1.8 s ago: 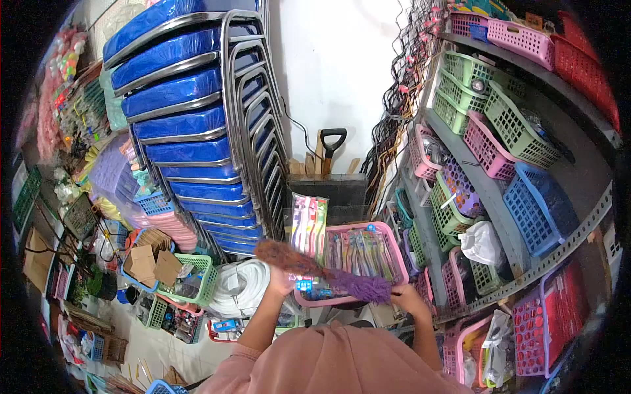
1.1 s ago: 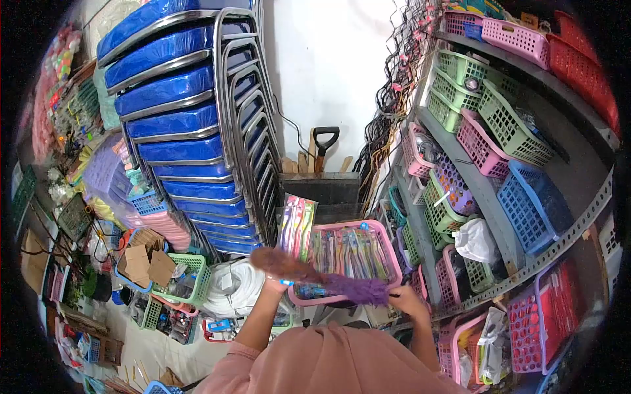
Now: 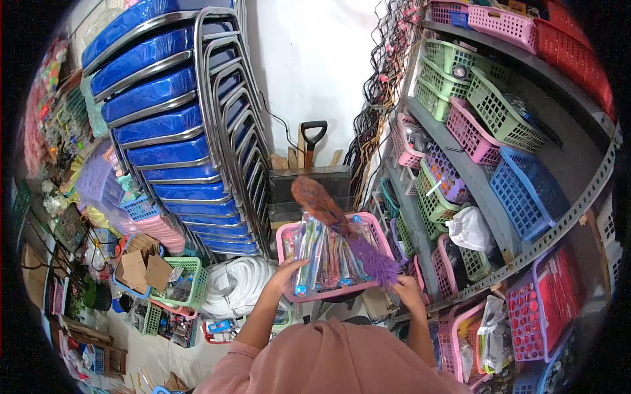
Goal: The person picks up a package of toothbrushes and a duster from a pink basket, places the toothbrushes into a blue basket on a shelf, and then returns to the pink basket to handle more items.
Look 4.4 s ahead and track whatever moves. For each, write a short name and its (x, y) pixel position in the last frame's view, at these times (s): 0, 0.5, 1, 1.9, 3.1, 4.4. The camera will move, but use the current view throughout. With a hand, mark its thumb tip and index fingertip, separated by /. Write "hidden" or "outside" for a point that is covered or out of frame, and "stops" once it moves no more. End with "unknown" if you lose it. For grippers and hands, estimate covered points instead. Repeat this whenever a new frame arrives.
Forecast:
purple and brown duster: (351, 236) (339, 262) (352, 238) (339, 256) (339, 268) (333, 273)
bunch of toothbrush packs, pink, green and blue: (309, 253) (315, 254) (311, 255) (309, 254) (301, 238) (310, 235)
left hand: (306, 262)/(308, 256) (312, 267)/(314, 256) (306, 264)/(308, 254) (305, 271)/(307, 256) (280, 242)/(294, 239) (287, 239)/(297, 232)
right hand: (392, 281)/(394, 289) (394, 288)/(396, 289) (394, 280)/(397, 282) (393, 285)/(397, 285) (392, 293)/(395, 300) (388, 300)/(389, 304)

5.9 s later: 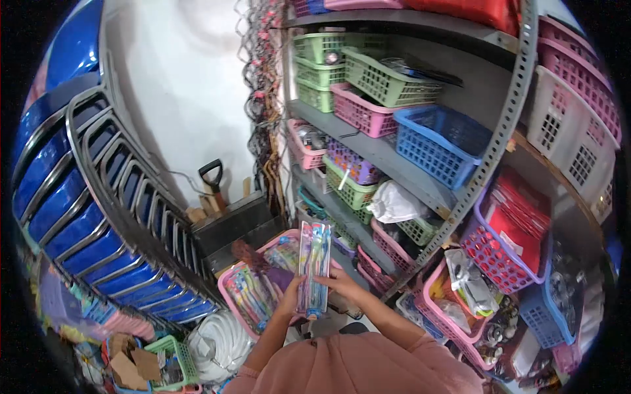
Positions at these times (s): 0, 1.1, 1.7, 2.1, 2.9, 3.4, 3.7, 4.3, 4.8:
purple and brown duster: (266, 269) (266, 269) (266, 269) (266, 269) (266, 269) (266, 269) (266, 269) (275, 244) (307, 240)
bunch of toothbrush packs, pink, green and blue: (314, 269) (444, 121) (445, 127) (443, 140) hidden hidden hidden hidden hidden
left hand: (299, 276)/(312, 273) (437, 148)/(436, 136) (431, 154)/(429, 139) unknown
right hand: (316, 278)/(315, 278) (445, 125)/(450, 118) (451, 121)/(454, 120) (443, 112)/(445, 111) (377, 117)/(389, 119) (318, 249)/(327, 242) (316, 305)/(325, 296) (320, 295)/(322, 295) (339, 292)/(340, 294)

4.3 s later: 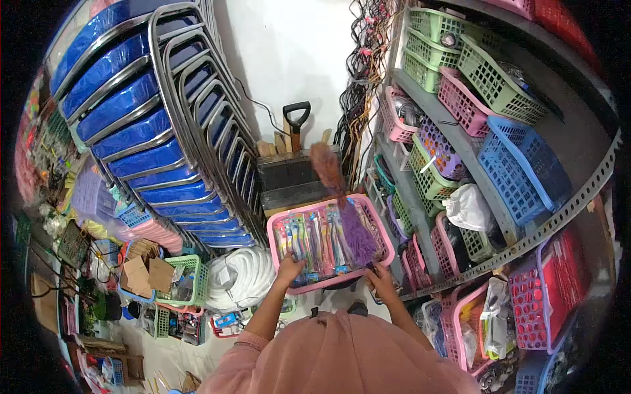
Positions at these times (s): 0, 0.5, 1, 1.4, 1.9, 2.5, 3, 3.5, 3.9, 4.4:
purple and brown duster: (343, 204) (376, 211) (341, 228) (354, 232) (357, 242) (356, 244) (339, 261) (333, 254) (331, 262) (323, 273)
bunch of toothbrush packs, green and pink: hidden (300, 247) (308, 249) (319, 252) (322, 252) (322, 249) (311, 238) (302, 225) (296, 222) (288, 223)
left hand: (305, 260)/(293, 252) (304, 256)/(300, 251) (307, 265)/(307, 250) (316, 266)/(317, 252) (318, 269)/(319, 253) (318, 267)/(321, 252) (306, 262)/(309, 253) (279, 239)/(295, 233) (271, 240)/(284, 232) (275, 235)/(292, 228)
right hand: (367, 271)/(368, 271) (385, 275)/(385, 277) (384, 274)/(387, 269) (395, 277)/(401, 273) (398, 282)/(404, 278) (399, 284)/(403, 278) (391, 285)/(393, 280) (386, 285)/(387, 277) (384, 287)/(384, 278) (380, 285)/(381, 278)

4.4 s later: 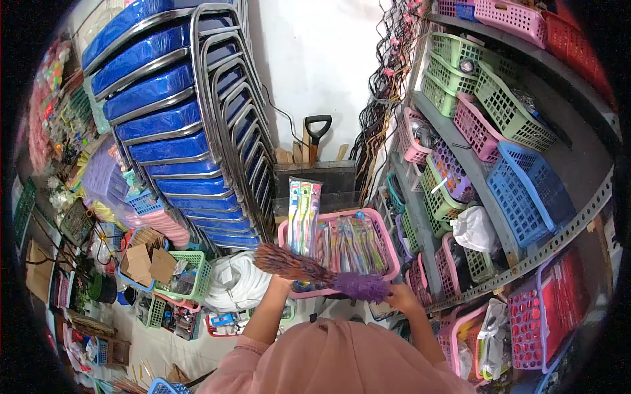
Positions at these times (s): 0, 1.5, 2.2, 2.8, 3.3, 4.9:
purple and brown duster: (329, 279) (351, 258) (364, 240) (359, 250) (336, 275) (343, 269)
bunch of toothbrush packs, green and pink: (302, 227) (319, 254) (317, 256) (310, 256) (306, 243) (311, 241)
left hand: (287, 237)/(305, 232) (312, 267)/(317, 255) (307, 265)/(317, 262) (296, 249)/(310, 250) (282, 246)/(287, 241) (292, 235)/(300, 227)
right hand: (383, 296)/(385, 290) (396, 286)/(399, 281) (402, 288)/(403, 283) (396, 293)/(398, 288) (386, 298)/(387, 291) (391, 304)/(392, 297)

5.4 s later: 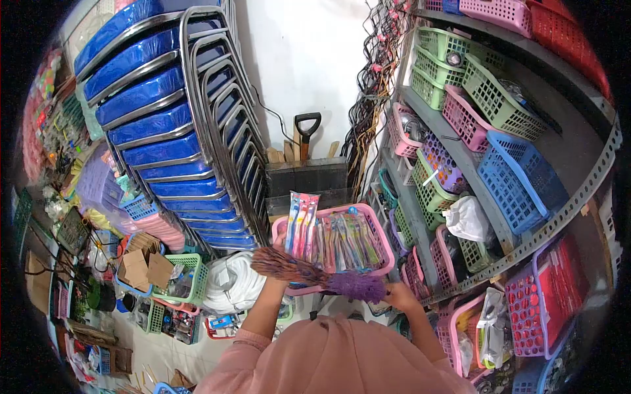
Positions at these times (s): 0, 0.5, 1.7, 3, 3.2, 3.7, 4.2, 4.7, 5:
purple and brown duster: (325, 280) (324, 258) (317, 224) stops
bunch of toothbrush packs, green and pink: (300, 237) (293, 241) (328, 242) (532, 171) (527, 176) (527, 183) (527, 180) stops
left hand: (284, 235)/(291, 229) (275, 237)/(284, 231) (323, 245)/(327, 242) (515, 185)/(522, 164) stops
right hand: (382, 297)/(383, 291) (373, 292)/(374, 282) (356, 260)/(353, 261) (538, 175)/(541, 176) (537, 170)/(538, 171) (536, 179)/(539, 180) stops

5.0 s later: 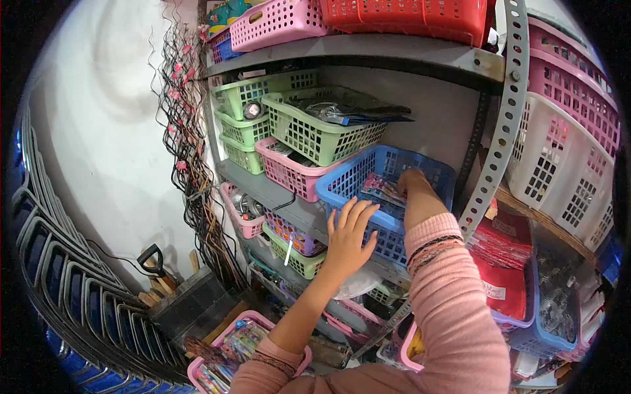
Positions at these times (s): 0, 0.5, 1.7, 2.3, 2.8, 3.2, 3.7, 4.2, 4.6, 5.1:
purple and brown duster: (219, 359) (219, 359) (219, 359) (233, 346) (294, 332) (305, 340) (276, 350) (246, 367) (255, 363) (267, 373)
bunch of toothbrush packs, multicolored: hidden hidden hidden hidden (254, 354) (252, 359) (243, 377) outside outside (244, 391)
left hand: (374, 233)/(375, 207) (374, 235)/(375, 207) (232, 392)/(226, 382) outside/(231, 389) (267, 360)/(253, 361) (266, 364)/(253, 364) (231, 377)/(238, 375) outside outside outside
right hand: (403, 187)/(406, 183) (392, 166)/(396, 164) (268, 385)/(272, 375) (288, 382)/(290, 375) (333, 380)/(336, 377) (341, 386)/(344, 383) (323, 390)/(323, 384) (312, 388)/(309, 381) (321, 378)/(320, 372) (332, 370)/(332, 362)

